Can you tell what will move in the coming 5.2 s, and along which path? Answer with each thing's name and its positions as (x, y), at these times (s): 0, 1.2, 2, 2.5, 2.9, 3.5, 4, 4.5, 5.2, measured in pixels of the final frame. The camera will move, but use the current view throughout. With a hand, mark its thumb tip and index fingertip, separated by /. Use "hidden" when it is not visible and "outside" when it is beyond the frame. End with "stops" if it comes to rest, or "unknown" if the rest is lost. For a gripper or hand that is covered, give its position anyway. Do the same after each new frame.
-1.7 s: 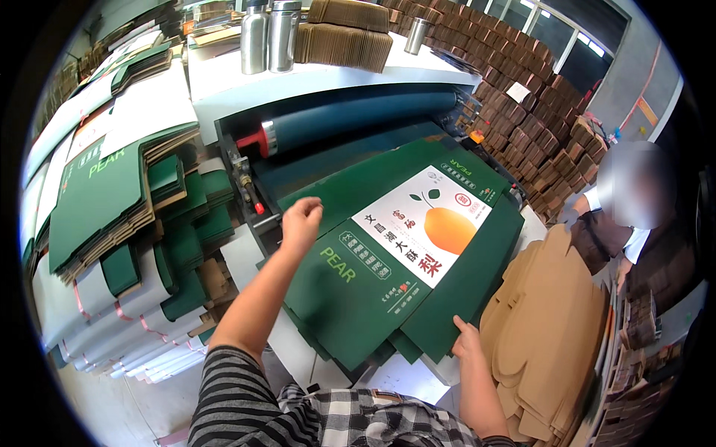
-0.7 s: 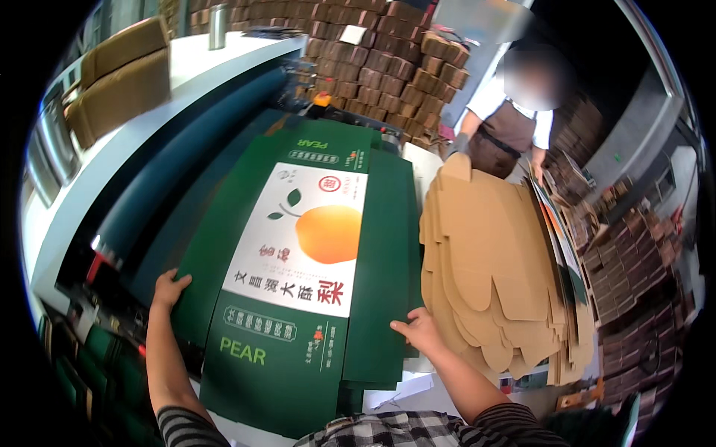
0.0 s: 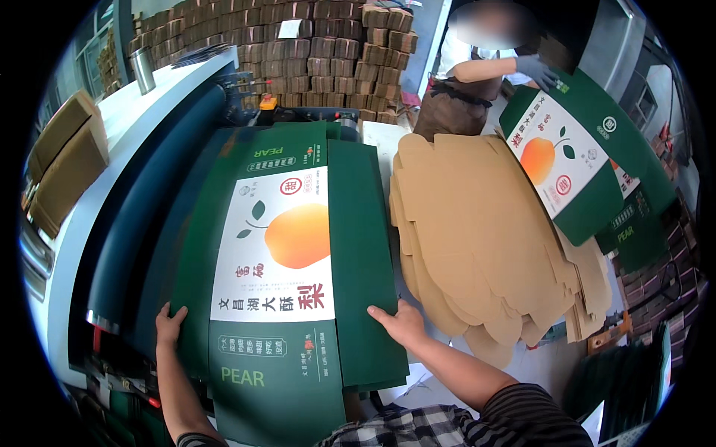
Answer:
stack of green pear carton blanks: (274, 255) (267, 264) (274, 260) (266, 253) (254, 239) (210, 316) (225, 337) outside outside
left hand: (182, 311)/(170, 303) (175, 269)/(164, 273) (192, 252)/(181, 265) (182, 249)/(168, 261) (170, 242)/(148, 253) (217, 435)/(167, 435) outside unknown
right hand: (373, 308)/(396, 304) (364, 268)/(365, 270) (382, 277)/(378, 278) (380, 277)/(371, 281) (355, 255)/(342, 255) (277, 246)/(256, 245) (258, 242)/(234, 249) (253, 373)/(244, 397) (443, 417)/(447, 430)

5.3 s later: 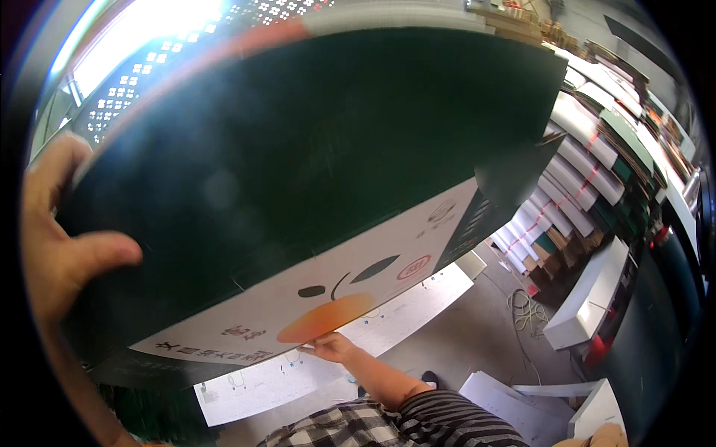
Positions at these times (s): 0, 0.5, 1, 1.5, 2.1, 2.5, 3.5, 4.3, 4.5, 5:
stack of green pear carton blanks: (313, 274) (341, 280) (333, 270) (328, 258) (287, 290) (284, 291) (291, 279) (295, 278) (292, 273) (284, 266)
left hand: (144, 259)/(112, 161) (226, 272)/(196, 232) (225, 278)/(196, 244) (226, 292)/(196, 253) (234, 267)/(217, 230) (221, 267)/(201, 224) (164, 280)/(155, 253) (176, 293)/(155, 256) (175, 287)/(156, 259) (170, 278)/(157, 261)
right hand: (325, 338)/(314, 325) (374, 343)/(375, 329) (443, 303)/(446, 275) (513, 186)/(479, 129) (488, 185)/(480, 137) (465, 155)/(463, 117) (470, 155)/(471, 123) (492, 158)/(492, 129) (491, 158)/(490, 131) (477, 150)/(475, 128)

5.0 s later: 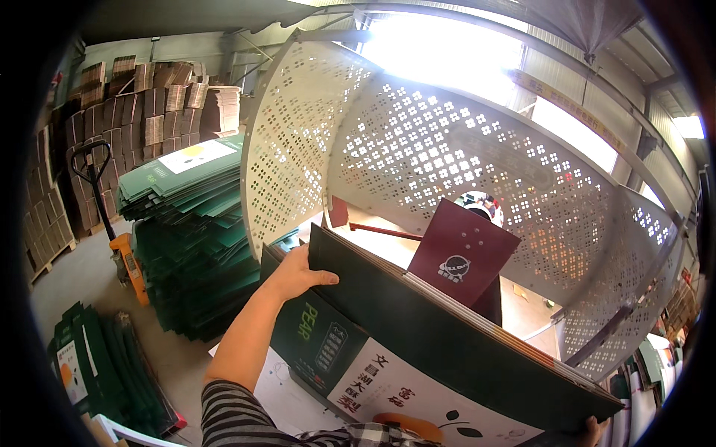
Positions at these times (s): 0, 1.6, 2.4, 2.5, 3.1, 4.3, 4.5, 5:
stack of green pear carton blanks: (431, 380) (461, 373) (398, 419) (397, 419) (376, 425) (381, 423) (386, 423) (424, 392)
left hand: (336, 282)/(336, 253) (165, 254)/(157, 236) (200, 389)/(183, 387) (204, 388)/(187, 387) (196, 382)/(185, 386) (207, 399)/(191, 398) (200, 402)/(183, 400) (231, 409)/(213, 412)
right hand: (588, 404)/(595, 386) (576, 259)/(569, 256) (431, 296)/(441, 281) (427, 303)/(440, 283) (485, 445)/outside outside outside (500, 437)/(487, 439)

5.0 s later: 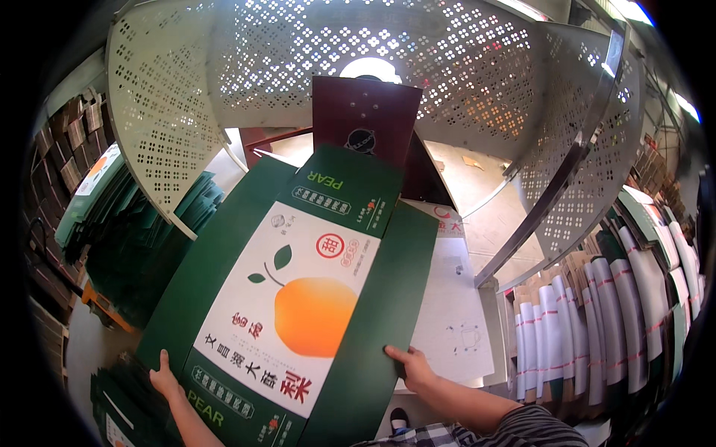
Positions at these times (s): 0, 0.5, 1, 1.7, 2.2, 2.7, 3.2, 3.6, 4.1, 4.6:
stack of green pear carton blanks: (285, 304) (320, 307) (333, 303) (334, 305) (325, 306) (318, 306) (318, 305) (311, 307) (325, 303) (340, 308)
white wrapping paper sheet: (450, 313) (450, 313) (450, 313) (450, 313) (450, 313) (450, 313) (442, 311) (440, 316) (221, 284) (229, 283)
left hand: (160, 354)/(157, 363) (220, 369)/(220, 374) (239, 374)/(235, 383) (234, 387)/(229, 393) (244, 401)/(241, 406) (231, 392)/(233, 394) (217, 389)/(222, 395) (207, 388)/(212, 393) (227, 389)/(218, 388) (247, 380)/(239, 381)
right hand: (389, 348)/(386, 348) (403, 316)/(400, 321) (425, 306)/(428, 308) (429, 309)/(432, 308) (414, 304)/(416, 305) (406, 310)/(416, 314) (473, 333)/(482, 333) (464, 339)/(465, 339) (435, 324)/(440, 325) (455, 334)/(461, 335)

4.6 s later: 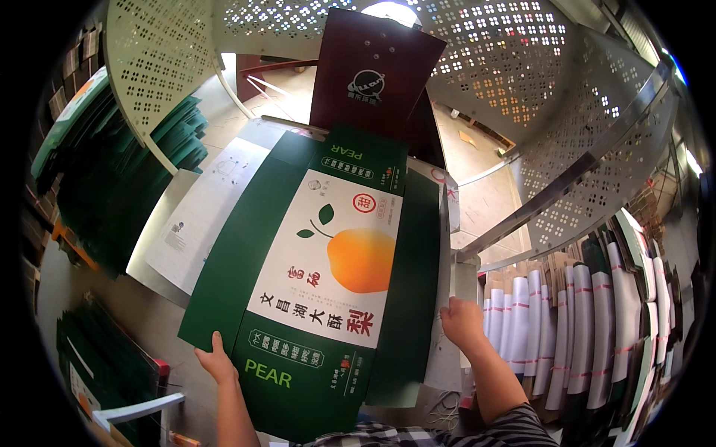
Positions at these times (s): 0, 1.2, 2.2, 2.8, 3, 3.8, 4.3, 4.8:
white wrapping paper sheet: (207, 218) (160, 220) (175, 197) (258, 230) (258, 234) stops
left hand: (213, 334)/(204, 334) (212, 340)/(213, 347) (186, 248)/(175, 253) (283, 308)/(276, 305) (283, 315)/(279, 310) (285, 313)/(274, 316) (259, 260)/(242, 245) (260, 260)/(248, 218)
right hand: (444, 310)/(449, 311) (411, 308)/(413, 309) (468, 301)/(474, 304) (386, 302)/(386, 302) (380, 302)/(380, 302) (386, 309)/(382, 302) (387, 306)/(390, 293) (406, 284)/(445, 273)

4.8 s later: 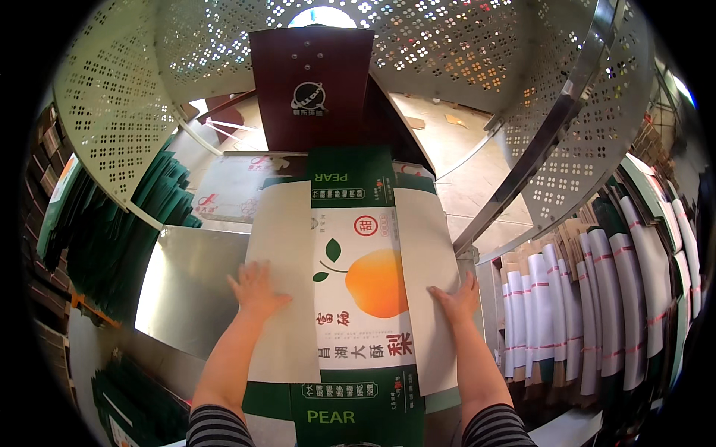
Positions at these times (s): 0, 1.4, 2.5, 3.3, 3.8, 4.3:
left hand: (285, 303)/(262, 264) (299, 312)/(283, 279) unknown
right hand: (435, 290)/(471, 270) (408, 302)/(443, 281) (429, 306)/(454, 288) (423, 296)/(447, 283) (415, 298)/(435, 282) (448, 283)/(460, 281)

